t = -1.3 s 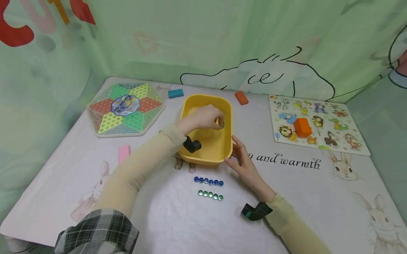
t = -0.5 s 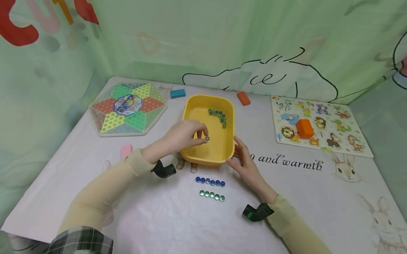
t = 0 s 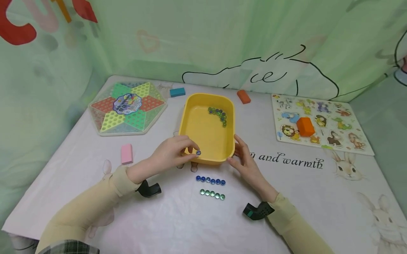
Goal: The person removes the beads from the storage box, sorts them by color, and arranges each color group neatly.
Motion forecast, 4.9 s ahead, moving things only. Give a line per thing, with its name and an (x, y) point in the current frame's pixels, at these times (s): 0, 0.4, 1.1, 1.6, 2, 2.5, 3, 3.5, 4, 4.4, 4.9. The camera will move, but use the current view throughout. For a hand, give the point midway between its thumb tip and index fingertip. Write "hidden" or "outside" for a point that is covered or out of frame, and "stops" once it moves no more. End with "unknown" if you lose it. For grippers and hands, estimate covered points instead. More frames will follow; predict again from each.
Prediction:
blue glass bead: (198, 152) (192, 170) (194, 177) stops
left hand: (207, 154) (201, 171) (202, 177) (203, 177) (202, 178) (220, 154) (237, 125) (234, 126) (235, 123) (234, 124) (229, 129)

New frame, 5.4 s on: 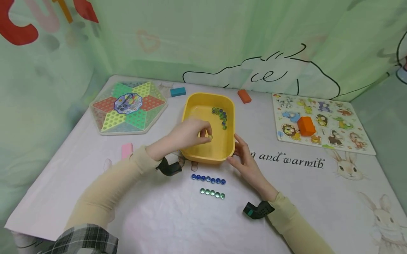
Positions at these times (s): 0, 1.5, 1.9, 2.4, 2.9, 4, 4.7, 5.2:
green glass bead: (210, 137) (198, 189) stops
left hand: (220, 138) (208, 189) (207, 187) (209, 148) (229, 128) (234, 134) (230, 131) (222, 138)

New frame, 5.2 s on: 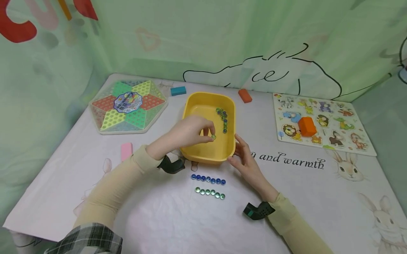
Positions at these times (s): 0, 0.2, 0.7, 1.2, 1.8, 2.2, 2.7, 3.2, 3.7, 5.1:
green glass bead: (213, 137) (208, 148) (195, 176) (192, 189) stops
left hand: (222, 139) (218, 149) (205, 177) (201, 190) (201, 186) (204, 174) (229, 150) (237, 125) (235, 130) (220, 135)

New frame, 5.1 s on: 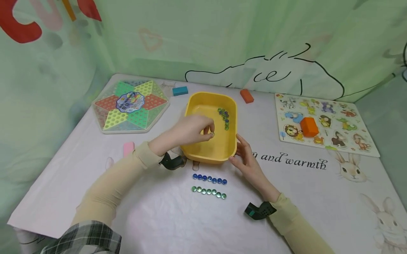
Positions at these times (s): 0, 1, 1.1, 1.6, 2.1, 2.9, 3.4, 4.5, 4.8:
blue glass bead: (212, 134) (192, 170) (190, 173) stops
left hand: (222, 135) (201, 171) (200, 173) (199, 176) (200, 174) (217, 160) (237, 120) (235, 129) (236, 133)

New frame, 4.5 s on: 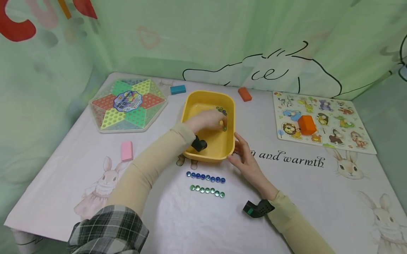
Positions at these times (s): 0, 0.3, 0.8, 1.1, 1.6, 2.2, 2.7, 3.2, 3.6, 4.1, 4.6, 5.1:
green glass bead: hidden hidden hidden (208, 127) (192, 132) (183, 175) (186, 183) stops
left hand: (233, 128) (234, 132) (225, 124) (218, 126) (201, 134) (191, 175) (196, 184) (196, 185) (194, 175) (217, 141) (233, 107) (233, 121)

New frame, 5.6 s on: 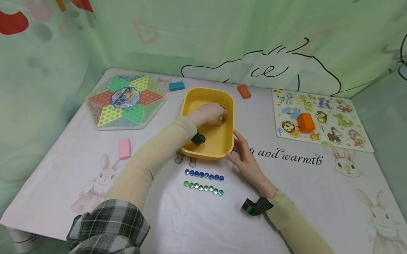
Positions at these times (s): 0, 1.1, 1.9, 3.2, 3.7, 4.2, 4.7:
green glass bead: hidden (208, 120) (188, 153) (181, 182) stops
left hand: (233, 122) (218, 121) (198, 155) (189, 176) (204, 148) (231, 114) (230, 113)

